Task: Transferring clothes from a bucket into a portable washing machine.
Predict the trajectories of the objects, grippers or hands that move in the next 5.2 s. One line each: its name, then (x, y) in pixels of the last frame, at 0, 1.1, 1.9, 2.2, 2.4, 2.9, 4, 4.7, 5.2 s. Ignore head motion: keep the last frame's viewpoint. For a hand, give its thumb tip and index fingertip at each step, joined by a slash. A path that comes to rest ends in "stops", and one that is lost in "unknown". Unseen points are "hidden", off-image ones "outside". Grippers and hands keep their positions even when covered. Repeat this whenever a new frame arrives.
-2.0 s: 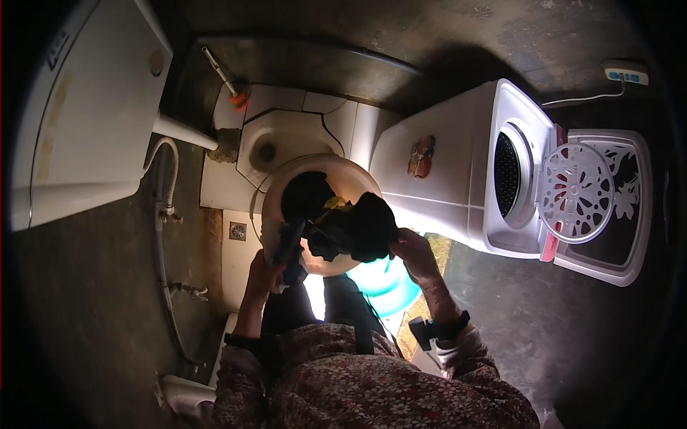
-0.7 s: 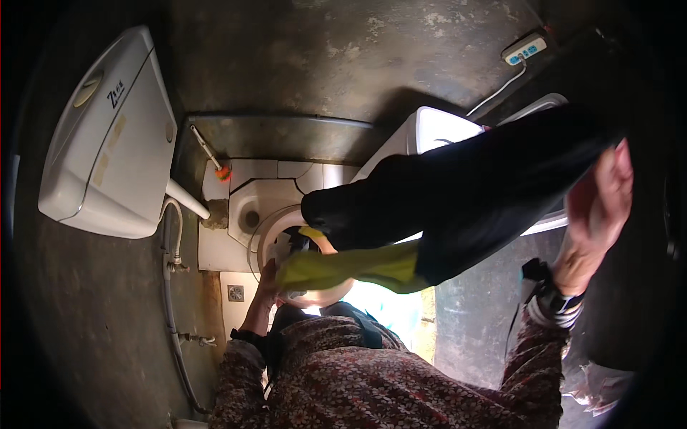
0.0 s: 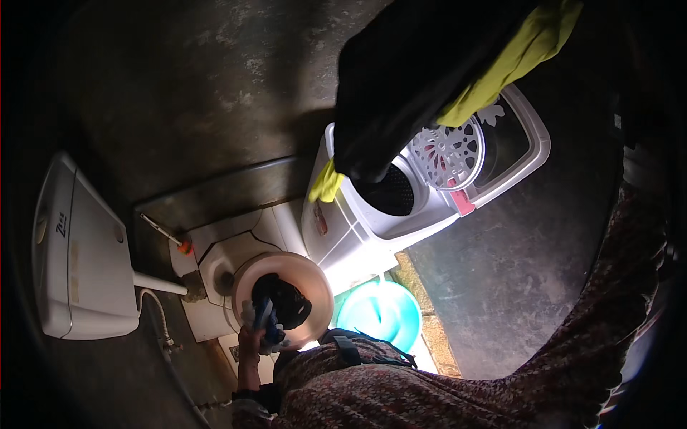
black and yellow-green garment: (429, 75) (382, 172) (396, 133) (384, 148) (373, 178) (348, 181) (365, 175) (357, 188) (363, 192)
bunch of blue and grey socks: (263, 324) (273, 317) (272, 313) (269, 319) (272, 321) (278, 319) (282, 323) stops
left hand: (264, 331)/(257, 321) (272, 326)/(264, 320) (271, 319)/(264, 313) (267, 329)/(260, 321) (272, 330)/(265, 323) (279, 331)/(270, 325) (287, 333)/(277, 329) stops

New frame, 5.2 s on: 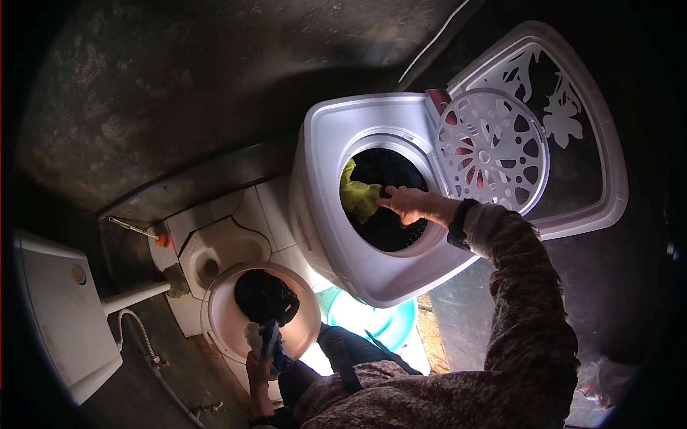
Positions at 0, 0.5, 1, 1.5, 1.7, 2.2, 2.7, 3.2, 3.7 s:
black and yellow-green garment: (367, 198) (380, 210) (364, 208) stops
dark navy trousers: (267, 296) (267, 296) (267, 296) (267, 296) (267, 296) (267, 296) (267, 296) (261, 303) (272, 331)
bunch of blue and grey socks: (266, 343) (261, 341) (260, 349) (261, 351) (259, 350) (264, 353) (266, 357) (261, 358) (252, 363)
left hand: (273, 358)/(262, 351) (267, 357)/(257, 348) (265, 362)/(256, 354) (268, 367)/(259, 359) (264, 365)/(256, 356) (267, 370)/(262, 361) (272, 383)/(267, 376) (267, 381)/(262, 374) (256, 379)/(251, 371)
right hand: (404, 222)/(381, 203) (432, 223)/(424, 220) (405, 214)/(379, 198) (411, 222)/(387, 193) (399, 215)/(390, 191) (288, 330)/(278, 316) (272, 312)/(267, 291) (272, 302)/(270, 299) (304, 347)/(304, 340)

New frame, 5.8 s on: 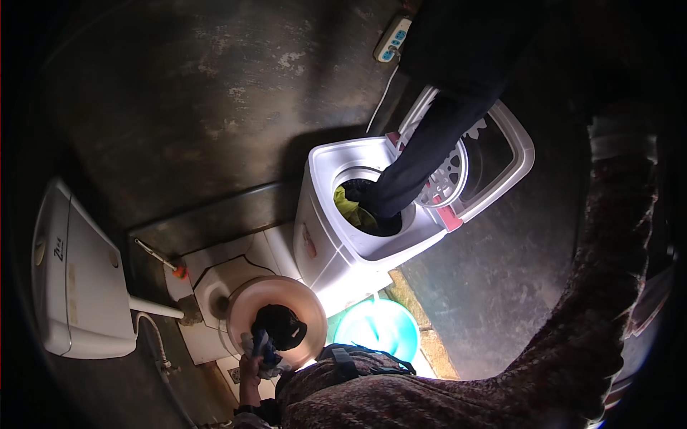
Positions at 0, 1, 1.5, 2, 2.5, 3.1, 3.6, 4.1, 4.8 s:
dark navy trousers: (445, 107) (389, 180) (400, 123) (368, 207) (365, 211) (362, 210) (382, 186) (373, 168) (375, 206)
bunch of blue and grey socks: (261, 350) (266, 345) (269, 343) (271, 346) (272, 353) (274, 356) (276, 354) (277, 346) (275, 341)
left hand: (261, 357)/(257, 349) (265, 352)/(259, 346) (269, 355)/(263, 349) (272, 358)/(265, 353) (274, 363)/(267, 358) (277, 364)/(269, 360) (278, 365)/(270, 359) (279, 357)/(272, 351) (275, 351)/(267, 346)

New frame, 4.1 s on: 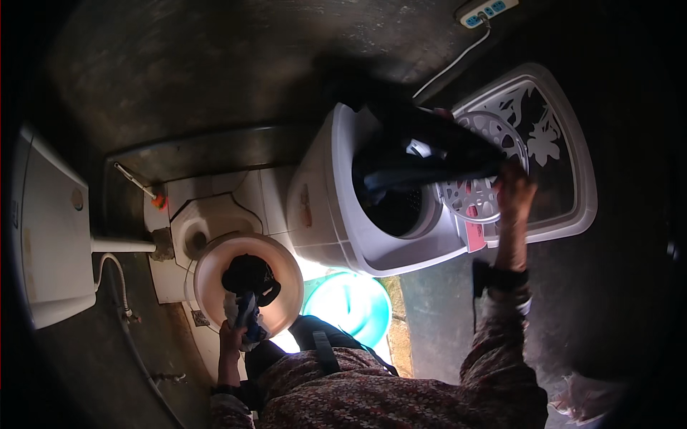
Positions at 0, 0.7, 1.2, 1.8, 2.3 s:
dark navy trousers: (413, 150) (398, 196) (392, 193) (381, 187) (376, 191)
right hand: (506, 164)/(503, 160) (469, 213)/(469, 209) (447, 221)/(447, 214) (403, 219)/(393, 185) (405, 205)/(398, 188)

